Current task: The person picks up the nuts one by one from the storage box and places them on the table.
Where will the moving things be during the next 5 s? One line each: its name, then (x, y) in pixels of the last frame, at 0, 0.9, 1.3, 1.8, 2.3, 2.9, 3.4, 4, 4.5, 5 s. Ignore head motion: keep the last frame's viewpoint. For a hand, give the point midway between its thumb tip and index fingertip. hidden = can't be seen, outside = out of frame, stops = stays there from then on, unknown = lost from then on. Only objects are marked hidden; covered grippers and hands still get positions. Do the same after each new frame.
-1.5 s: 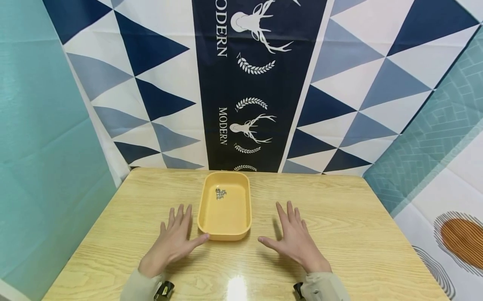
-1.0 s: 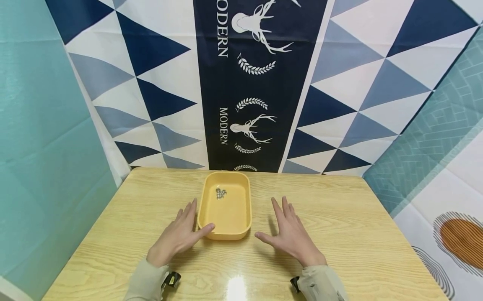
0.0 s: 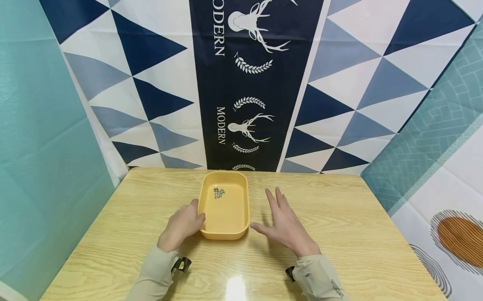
left hand: (208, 208) (205, 219) (207, 218) (206, 220) stops
right hand: (267, 206) (255, 202) (250, 198) (249, 189) (243, 183) (241, 176) (239, 172) (234, 170) (230, 171) (227, 169)

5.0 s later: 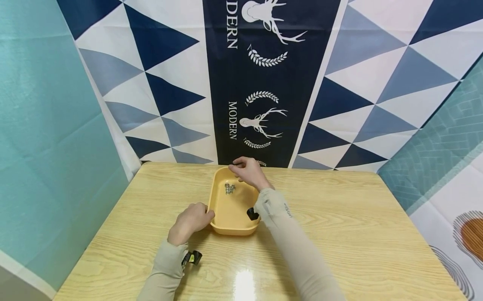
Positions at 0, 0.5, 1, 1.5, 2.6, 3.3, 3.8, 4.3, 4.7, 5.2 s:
right hand: (238, 166) (240, 166) (238, 169) (236, 177) (235, 187) (236, 186) (239, 184) (239, 184) (241, 184) (249, 179)

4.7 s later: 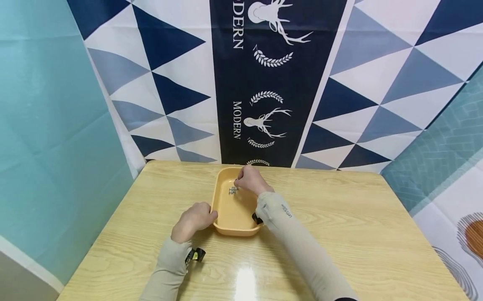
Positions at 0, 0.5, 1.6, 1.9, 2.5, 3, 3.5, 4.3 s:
large silver metal nut: hidden hidden (269, 175) (276, 176) (289, 180) (294, 184) (296, 193) (293, 199)
right hand: (245, 183) (252, 179) (279, 175) (285, 177) (297, 182) (303, 186) (305, 193) (302, 200)

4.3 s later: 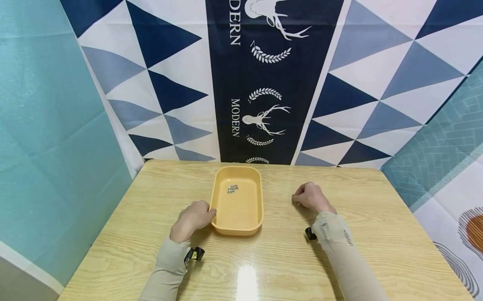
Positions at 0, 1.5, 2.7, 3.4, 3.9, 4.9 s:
right hand: (302, 198) (299, 185) (267, 168) (248, 170) (243, 174) (240, 182)

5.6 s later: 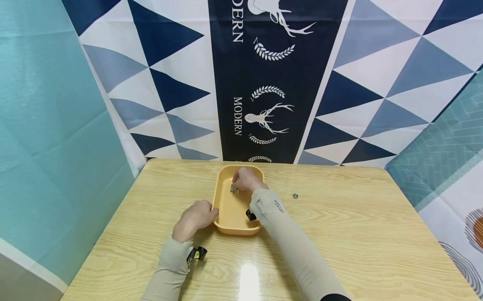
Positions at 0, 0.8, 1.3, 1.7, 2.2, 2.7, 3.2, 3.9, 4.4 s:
small silver metal nut: hidden hidden hidden hidden hidden hidden (249, 178) (268, 177) (282, 180)
right hand: (241, 185) (241, 189) (240, 189) (241, 188) (245, 184) (252, 180) (259, 178) (279, 177) (293, 180)

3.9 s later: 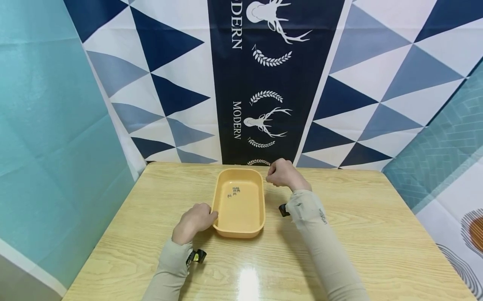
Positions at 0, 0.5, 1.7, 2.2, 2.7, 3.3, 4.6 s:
small silver metal nut: (267, 180) (281, 182) (297, 196) stops
right hand: (278, 180) (291, 182) (306, 196) (306, 199) (307, 201) (307, 200) (297, 184)

